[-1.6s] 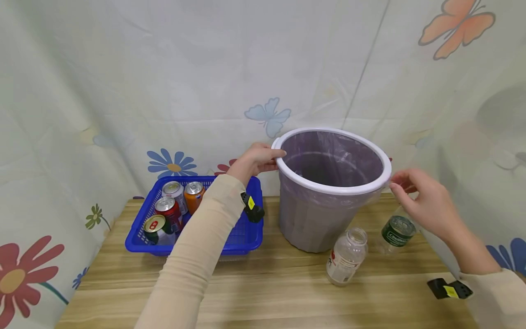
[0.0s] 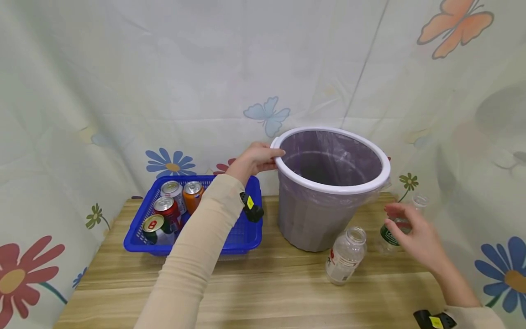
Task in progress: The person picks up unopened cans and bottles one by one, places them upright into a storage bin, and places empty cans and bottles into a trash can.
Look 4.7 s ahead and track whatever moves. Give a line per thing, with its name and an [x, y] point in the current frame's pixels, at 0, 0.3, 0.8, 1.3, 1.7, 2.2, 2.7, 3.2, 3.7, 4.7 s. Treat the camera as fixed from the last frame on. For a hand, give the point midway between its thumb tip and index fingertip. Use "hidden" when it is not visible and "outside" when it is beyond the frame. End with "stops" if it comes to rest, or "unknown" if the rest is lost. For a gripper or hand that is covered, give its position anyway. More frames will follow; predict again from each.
right hand: [386, 213] [381, 216] [377, 225] [376, 231] [371, 236] [362, 242] [356, 243] [353, 245] [348, 246] [349, 247]

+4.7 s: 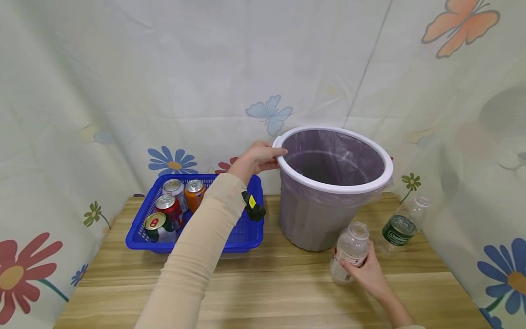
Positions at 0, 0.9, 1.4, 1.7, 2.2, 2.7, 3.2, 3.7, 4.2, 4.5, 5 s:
clear plastic bottle with red and white label: [350, 252] [363, 252] [371, 254] [375, 253] [380, 249] [384, 245] [391, 236] [395, 231] [399, 224] [400, 221] [404, 213]
right hand: [350, 246] [362, 244] [371, 245] [374, 245] [379, 242] [384, 237] [391, 229] [394, 224] [396, 217] [398, 213] [400, 206]

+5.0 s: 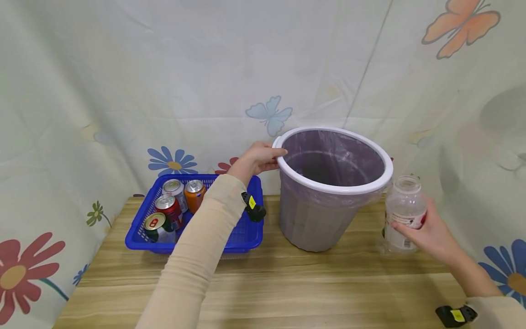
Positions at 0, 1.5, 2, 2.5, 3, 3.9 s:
clear plastic bottle with red and white label: [404, 214] [413, 197] [416, 187] [422, 176] [425, 159] [410, 131]
right hand: [400, 207] [406, 189] [410, 181] [415, 172] [418, 157] [404, 131]

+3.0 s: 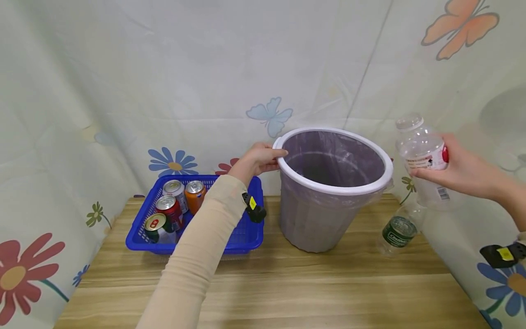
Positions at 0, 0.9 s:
clear plastic bottle with red and white label: [425, 160] [410, 132]
right hand: [418, 157] [404, 132]

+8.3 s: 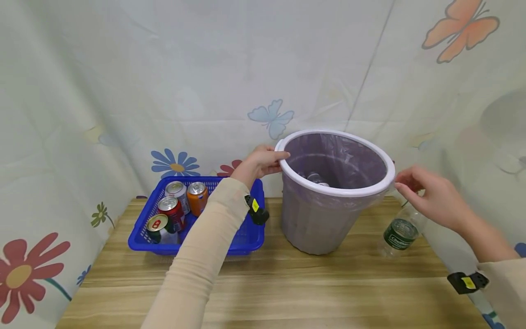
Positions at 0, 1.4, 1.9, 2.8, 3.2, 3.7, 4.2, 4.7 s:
right hand: [395, 185] [416, 206] [419, 213] [426, 217] [427, 217] [426, 218] [423, 220] [418, 221]

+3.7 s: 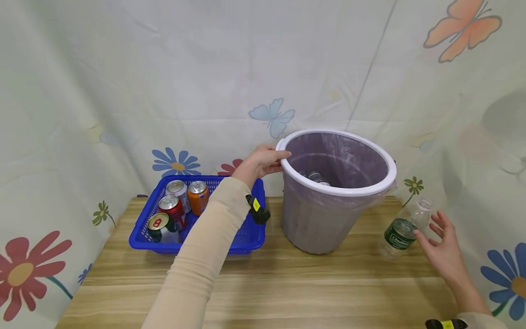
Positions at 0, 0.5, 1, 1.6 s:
right hand: [427, 218] [424, 220] [419, 221] [413, 219]

